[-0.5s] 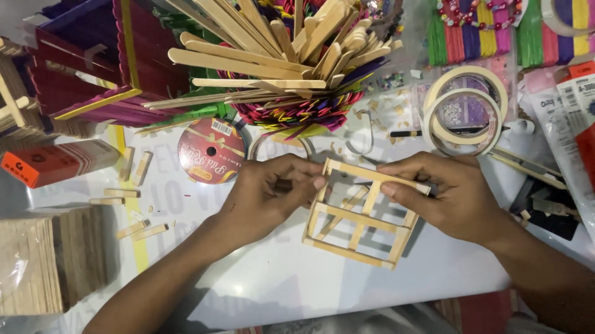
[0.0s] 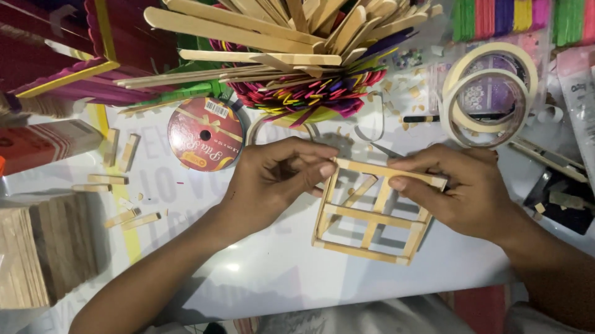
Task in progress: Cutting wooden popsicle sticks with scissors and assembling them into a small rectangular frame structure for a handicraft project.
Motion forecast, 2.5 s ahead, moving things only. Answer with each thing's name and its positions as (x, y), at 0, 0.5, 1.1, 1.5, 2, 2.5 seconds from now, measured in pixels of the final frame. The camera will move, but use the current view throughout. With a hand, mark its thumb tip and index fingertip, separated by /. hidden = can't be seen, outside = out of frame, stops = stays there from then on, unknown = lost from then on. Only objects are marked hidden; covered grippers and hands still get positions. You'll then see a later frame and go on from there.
wooden popsicle-stick window frame: (377, 212) (403, 184) (374, 174) (378, 169) (369, 167) (360, 165)
left hand: (329, 172)/(337, 154) (326, 221)/(337, 217) (355, 256)/(357, 247) (357, 247)/(355, 235) (360, 246)/(354, 230) (357, 241)/(358, 223)
right hand: (394, 182)/(395, 165) (437, 146)/(438, 141) (379, 271)/(375, 239) (374, 238)/(370, 230) (369, 239)/(368, 232) (366, 231)/(378, 233)

